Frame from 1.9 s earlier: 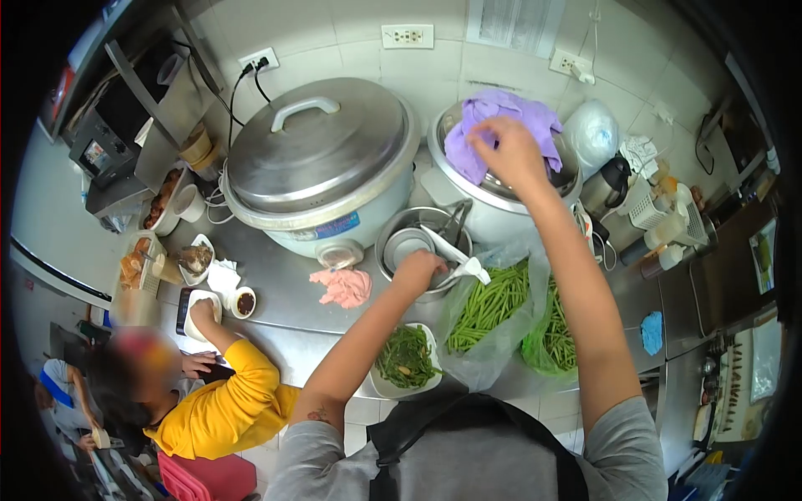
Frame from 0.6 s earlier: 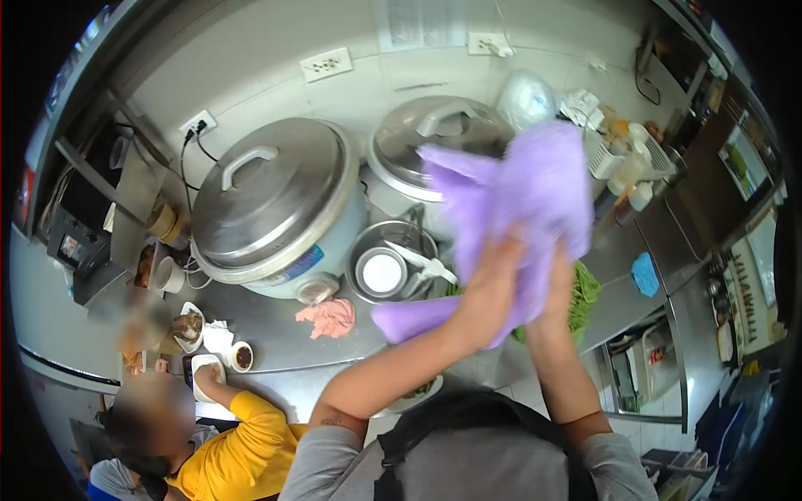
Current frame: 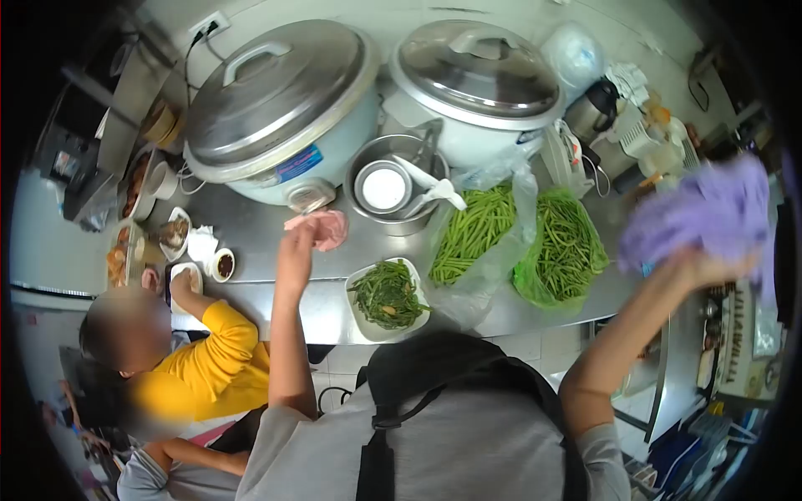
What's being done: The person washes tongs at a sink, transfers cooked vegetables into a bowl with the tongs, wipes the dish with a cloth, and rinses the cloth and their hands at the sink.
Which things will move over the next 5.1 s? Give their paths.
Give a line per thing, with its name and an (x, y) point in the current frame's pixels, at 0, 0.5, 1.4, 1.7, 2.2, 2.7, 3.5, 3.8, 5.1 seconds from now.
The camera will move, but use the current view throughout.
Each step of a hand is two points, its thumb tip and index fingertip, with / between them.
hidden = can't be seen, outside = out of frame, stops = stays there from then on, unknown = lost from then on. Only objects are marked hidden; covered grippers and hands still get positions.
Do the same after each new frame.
purple cloth: (702, 215) (498, 49) stops
pink cloth: (321, 228) (321, 228) (325, 332) (340, 404) (303, 285) stops
metal tongs: (426, 148) (405, 162) (466, 140) (490, 177) (430, 278) (423, 303) (371, 292) (382, 279) (406, 289)
left hand: (315, 222)/(327, 227) (302, 262)/(304, 253) (335, 348)/(333, 335) (338, 398)/(332, 400) (330, 296)/(329, 285) (343, 300)/(343, 293) (342, 301)/(342, 293) (338, 294)/(338, 287) (360, 333)/(354, 311)
right hand: (726, 174)/(735, 163) (409, 162)/(397, 154) (503, 147)/(495, 121) (524, 224)/(519, 179) (449, 295)/(451, 277) (438, 319)/(433, 302) (391, 290)/(384, 282) (400, 281)/(394, 273) (420, 304)/(421, 291)

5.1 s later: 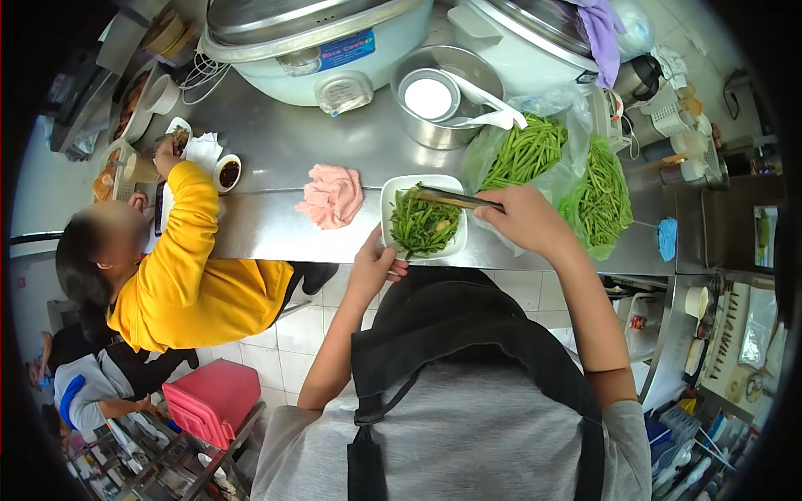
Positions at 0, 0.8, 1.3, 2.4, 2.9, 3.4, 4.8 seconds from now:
metal tongs: (457, 199) (476, 220) (450, 259) (460, 229) (470, 240) (473, 227) hidden
left hand: (390, 249)/(382, 226) (388, 247)/(384, 226) (382, 249)/(386, 226) (372, 243)/(380, 224) (367, 239)/(374, 221) (369, 235)/(373, 216) (391, 257)/(389, 227)
right hand: (483, 213)/(480, 200) (510, 246)/(510, 225) (490, 271)/(484, 254) (507, 265)/(498, 239) (505, 272)/(502, 244) (493, 266)/(499, 236) (612, 112)/(616, 85)

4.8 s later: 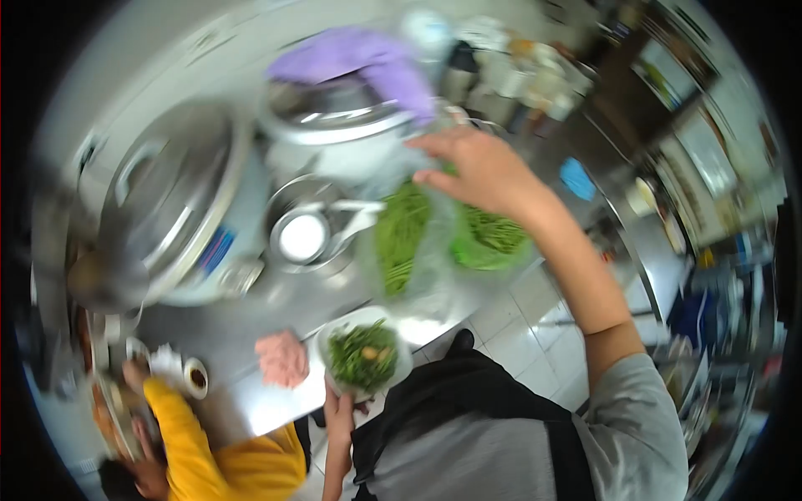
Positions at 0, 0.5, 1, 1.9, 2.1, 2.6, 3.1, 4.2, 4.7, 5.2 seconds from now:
white square bowl of cooked greens: (363, 352) (533, 250) (593, 234) (635, 237) (637, 235) (637, 235) (637, 235) (641, 232) (644, 233) (650, 226)
paper cup of noodles: (643, 198) (643, 198) (643, 198) (626, 172) (625, 168) (577, 150) stops
blue cloth: (576, 179) (576, 179) (576, 179) (576, 179) (576, 179) (596, 202) (693, 251) (666, 229) (664, 230) (664, 237)
left hand: (349, 390)/(335, 367) (537, 289)/(520, 265) (604, 241)/(597, 232) (644, 223)/(633, 209) (632, 212)/(634, 196) (612, 199)/(609, 196) (639, 194)/(639, 198) (652, 206)/(650, 204) (649, 207)/(647, 205) (659, 205)/(656, 201)
right hand: (428, 177)/(419, 144) (592, 322)/(588, 308) (658, 227)/(652, 224) (637, 178)/(632, 179) (635, 175)/(630, 172) (603, 162)/(602, 154) (696, 237)/(692, 238) (655, 211)/(655, 205) (660, 232)/(665, 235) (660, 229)/(663, 232)

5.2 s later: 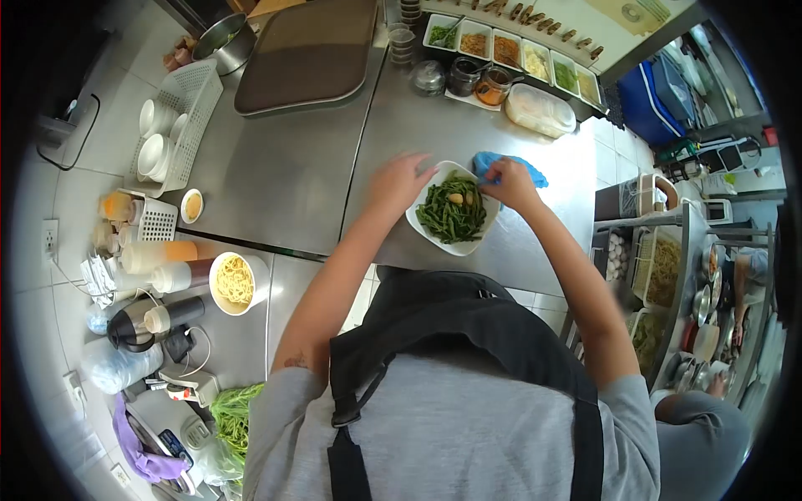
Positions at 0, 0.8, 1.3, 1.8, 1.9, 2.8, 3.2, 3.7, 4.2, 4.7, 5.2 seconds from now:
white square bowl of cooked greens: (452, 208) (455, 206) (452, 199) (455, 198) (458, 189) stops
blue cloth: (508, 170) (514, 201) (512, 195) (510, 206) (511, 216) (526, 214) (515, 194) (513, 191) (514, 192) (522, 188) (516, 186)
left hand: (435, 170)/(429, 155) (416, 196)/(418, 192) (418, 214)/(417, 196) (429, 225)/(442, 225) (440, 228)/(457, 233) (419, 245)/(425, 240) (401, 237)/(408, 229) (401, 238)/(407, 229) (402, 240)/(405, 225) (401, 244)/(403, 222) (399, 246)/(400, 223)
right hand: (482, 184)/(494, 179) (511, 204)/(521, 213) (495, 190)/(502, 189) (492, 212)/(502, 211) (488, 218)/(497, 219) (540, 207)/(533, 200) (514, 213)/(509, 197) (511, 209)/(508, 195) (512, 208)/(508, 194) (513, 197)/(510, 195) (513, 198)/(509, 193)

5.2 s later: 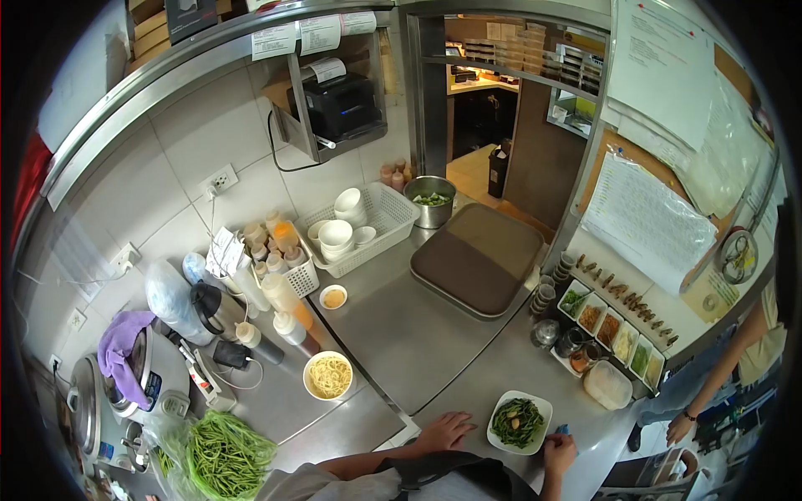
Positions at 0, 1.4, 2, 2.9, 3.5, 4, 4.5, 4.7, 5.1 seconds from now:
wooden clothespin: hidden (561, 366) (556, 403) stops
white order slip: hidden hidden hidden (387, 112) (442, 377) (217, 76) (224, 107) hidden hidden
white order slip: (326, 70) hidden hidden (367, 89) (491, 348) (473, 381) (489, 400) (497, 421) (519, 442)
white order slip: hidden hidden hidden (353, 74) hidden hidden hidden (524, 409) hidden
left hand: (462, 437)/(474, 424) (466, 435)/(474, 422) (456, 420)/(468, 406) (374, 129)/(381, 107) (421, 376)/(457, 374) (214, 88)/(217, 78) (367, 218)/(365, 186) (459, 396)/(462, 385) (490, 415)/(491, 405)
right hand: (553, 443)/(553, 439) (574, 362)/(574, 359) (565, 399)/(589, 372) (483, 381)/(482, 369) (493, 358)/(493, 349) (485, 391)/(480, 381) (498, 409)/(498, 394) (503, 431)/(506, 418) (565, 443)/(571, 442)

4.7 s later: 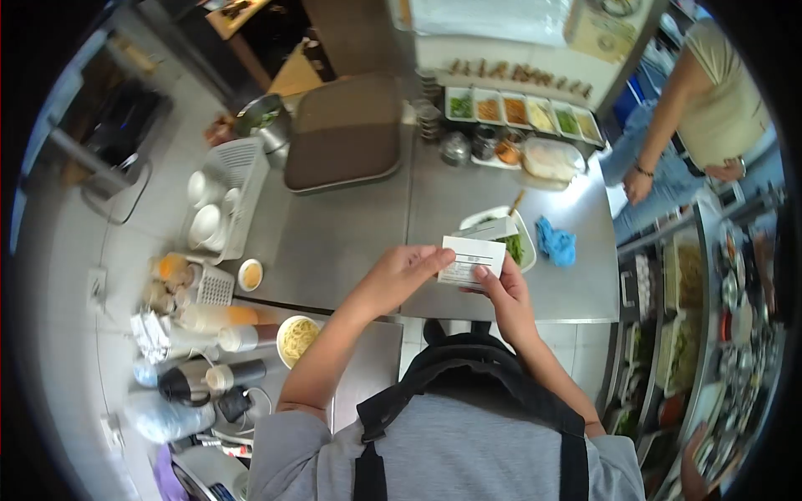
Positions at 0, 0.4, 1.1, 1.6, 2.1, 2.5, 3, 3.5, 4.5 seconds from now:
blue cloth: (555, 242) (544, 233) outside outside outside outside hidden outside hidden
white order slip: (472, 261) (511, 263) outside outside hidden hidden hidden hidden hidden
white order slip: (489, 229) hidden hidden outside hidden hidden hidden hidden hidden
left hand: (417, 263)/(411, 251) (463, 258)/(456, 248) outside outside unknown
right hand: (487, 266)/(478, 251) (555, 235)/(560, 230) outside outside unknown

